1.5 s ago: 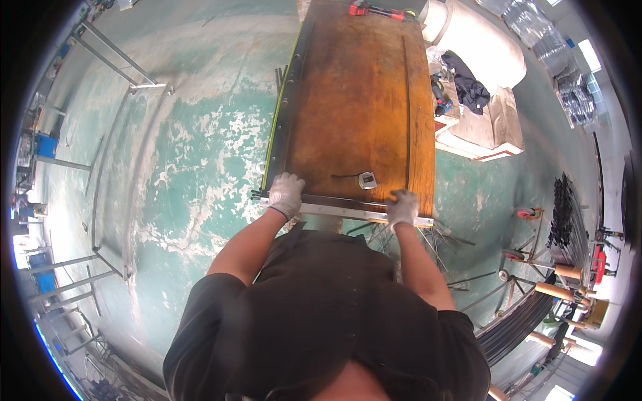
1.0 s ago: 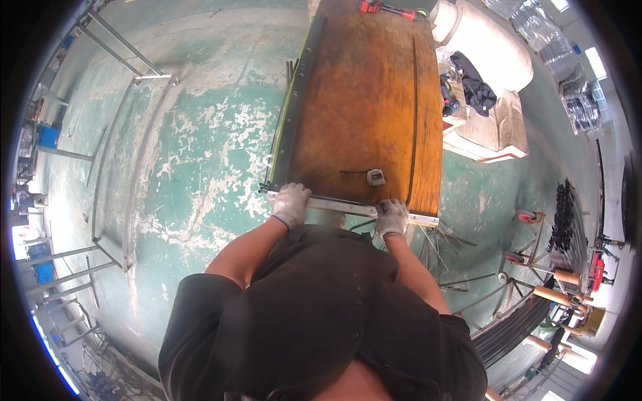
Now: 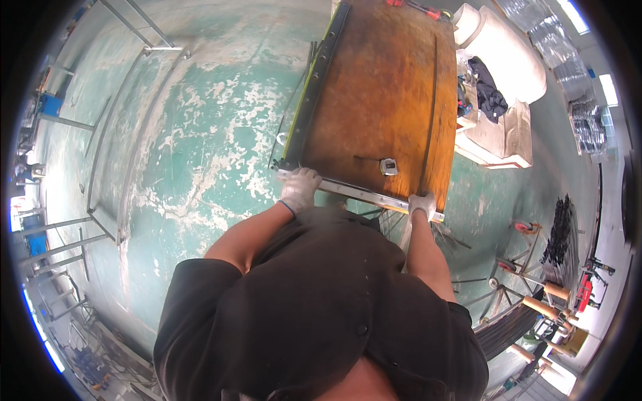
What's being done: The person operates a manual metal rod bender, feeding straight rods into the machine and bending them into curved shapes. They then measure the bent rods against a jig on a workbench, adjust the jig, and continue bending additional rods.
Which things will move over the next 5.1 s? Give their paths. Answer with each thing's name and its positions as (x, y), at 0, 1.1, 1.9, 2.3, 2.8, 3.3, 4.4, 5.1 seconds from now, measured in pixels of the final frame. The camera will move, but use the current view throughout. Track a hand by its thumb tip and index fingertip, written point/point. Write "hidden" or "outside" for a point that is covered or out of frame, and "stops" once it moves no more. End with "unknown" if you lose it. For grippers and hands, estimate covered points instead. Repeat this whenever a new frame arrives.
U-shaped bent metal rod: (361, 188) (360, 189) (394, 124) (350, 196) (359, 189) (353, 185) (359, 189) (357, 189)
tape measure: (388, 166) (388, 166) (388, 166) (388, 166) (388, 166) (388, 166) (439, 190) (436, 193)
left hand: (313, 192)/(316, 182) (313, 191)/(318, 182) (367, 80)/(385, 93) (330, 120)/(337, 104) (316, 129)/(318, 119) (324, 173)/(329, 165) (320, 186)/(324, 180) (318, 187)/(321, 182)
right hand: (415, 198)/(423, 194) (416, 197)/(423, 194) (393, 171)/(404, 132) (343, 202)/(340, 189) (388, 198)/(390, 197) (379, 189)/(384, 181) (429, 194)/(439, 184) (415, 197)/(427, 186)

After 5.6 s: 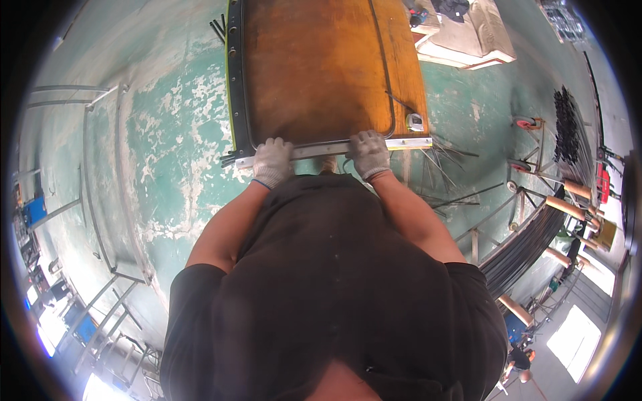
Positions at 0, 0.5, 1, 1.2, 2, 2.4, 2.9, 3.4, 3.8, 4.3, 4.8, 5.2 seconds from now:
tape measure: (414, 122) (414, 122) (414, 122) (414, 122) (414, 122) (414, 122) (414, 122) (413, 121) (384, 125) (305, 155) (183, 200) (129, 236)
left hand: (287, 161)/(285, 151) (287, 159)/(286, 151) (289, 158)/(291, 151) (290, 156)/(291, 150) (291, 155)/(292, 150) (290, 155)/(291, 150) (291, 162)/(289, 148) (286, 159)/(285, 147) (303, 153)/(296, 139) (317, 160)/(307, 138) (205, 195)/(208, 186) (163, 208)/(166, 216)
right hand: (350, 150)/(353, 144) (351, 147)/(354, 140) (355, 145)/(356, 141) (357, 144)/(356, 141) (356, 145)/(356, 140) (354, 145)/(356, 141) (351, 150)/(354, 139) (400, 127)/(414, 112) (375, 134)/(382, 120) (297, 185)/(296, 155) (207, 204)/(207, 186) (279, 25)/(283, 18)

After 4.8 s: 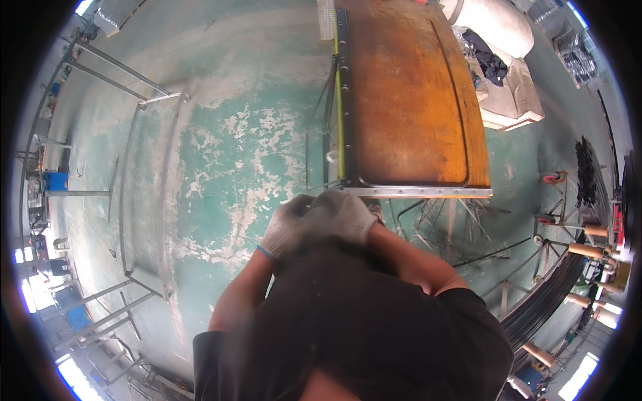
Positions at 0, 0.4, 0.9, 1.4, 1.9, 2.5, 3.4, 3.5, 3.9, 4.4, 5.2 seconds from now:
U-shaped bent metal rod: (413, 184) (413, 184) (430, 184) (436, 183) (438, 147) (456, 140) (468, 133) (468, 133) (465, 132) (447, 85) (454, 82)
tape measure: (306, 209) (225, 235) (217, 120) (249, 53) (303, 16) (319, 15) (318, 23) (317, 23) (317, 20) (341, 14) (344, 1)
left hand: (319, 212)/(316, 205) (246, 220)/(245, 229) (225, 110)/(224, 121) (261, 44)/(259, 53) (316, 15)/(310, 21) (330, 18)/(323, 19) (330, 25)/(319, 30) (329, 25)/(318, 30) (330, 20)/(320, 25) (348, 15)/(341, 13) (341, 9)/(346, 5)
right hand: (319, 220)/(318, 204) (420, 79)/(419, 75) (368, 122)/(377, 114) (367, 128)/(378, 118) (372, 77)/(385, 81) (437, 60)/(460, 66) (438, 63)/(460, 72) (438, 64)/(461, 72) (438, 65)/(461, 73) (398, 48)/(404, 54) outside

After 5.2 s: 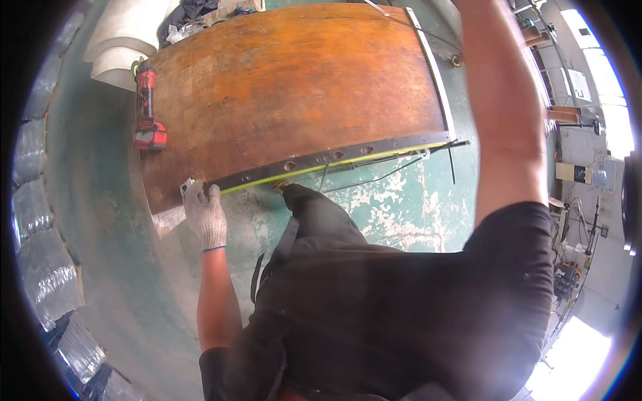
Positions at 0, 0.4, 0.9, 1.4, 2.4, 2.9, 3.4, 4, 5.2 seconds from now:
U-shaped bent metal rod: (426, 32) (445, 125) (444, 236) (381, 204) hidden hidden hidden hidden hidden
tape measure: (189, 188) (190, 189) (190, 189) (190, 189) (190, 189) (190, 189) (180, 191) (263, 115) (482, 128)
bundle of U-shaped bent rods: (366, 163) (366, 163) (366, 163) (366, 163) (377, 172) (412, 216) (437, 248) (420, 291) (510, 279)
left hand: (213, 186)/(199, 182) (196, 212)/(174, 169) (322, 356)/(361, 273) (303, 182)/(303, 181) (305, 177)/(301, 172) (322, 185)/(312, 179) (196, 174)/(183, 173) (266, 118)/(263, 110) (470, 127)/(470, 121)

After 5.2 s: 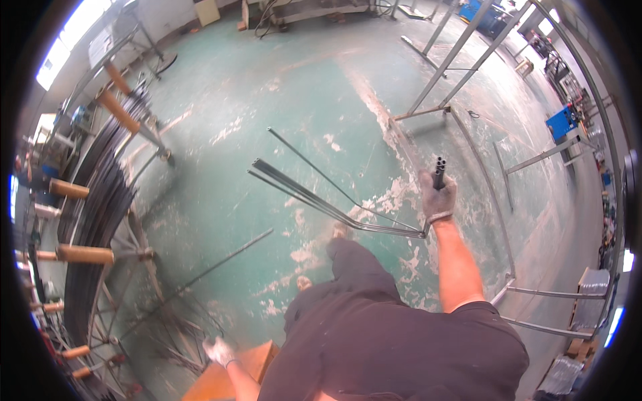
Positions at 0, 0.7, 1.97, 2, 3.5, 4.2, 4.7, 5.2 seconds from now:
bundle of U-shaped bent rods: (386, 230) (327, 52) outside outside hidden hidden hidden hidden
left hand: (217, 341)/(210, 339) (369, 73)/(369, 70) outside outside (392, 4)/(393, 7) (352, 11)/(352, 14) (304, 13)/(304, 17) (249, 26)/(248, 31)
right hand: (419, 172)/(423, 184) outside/(333, 8) (444, 3)/(444, 1) (445, 2)/outside outside (401, 29)/(404, 31) (320, 24)/(321, 25) (260, 25)/(260, 28)

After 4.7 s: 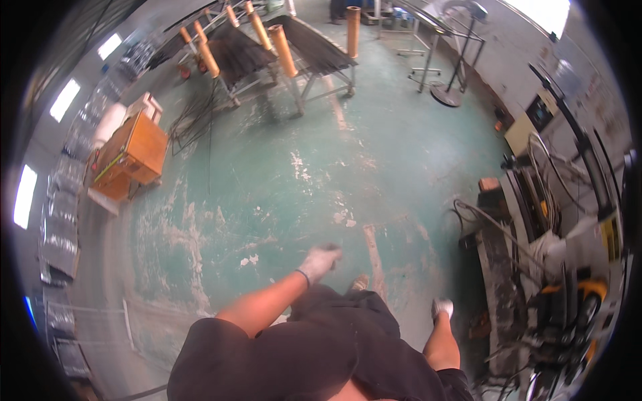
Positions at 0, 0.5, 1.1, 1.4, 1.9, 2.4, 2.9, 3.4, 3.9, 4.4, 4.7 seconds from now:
small bunch of straight metal rods: hidden hidden hidden hidden hidden (315, 57) (319, 56) (317, 51) (316, 46) (312, 41) (315, 40)
left hand: (334, 256)/(334, 255) (315, 165)/(315, 167) (272, 68)/(271, 67) (268, 36)/(265, 36) (265, 34)/(261, 35) (261, 37)/(258, 36) (258, 38)/(255, 38) (260, 36)/(257, 36) (260, 37)/(258, 37) (270, 34)/(268, 32) (284, 39)/(281, 37)
right hand: (430, 297)/(431, 299) (386, 192)/(390, 194) (379, 184)/(380, 190) (368, 105)/(371, 111) (341, 76)/(346, 79) (332, 74)/(341, 71) (330, 72)/(336, 73) (325, 64)/(331, 68) (322, 57)/(325, 62) (321, 52)/(326, 59) (344, 75)/(353, 78)

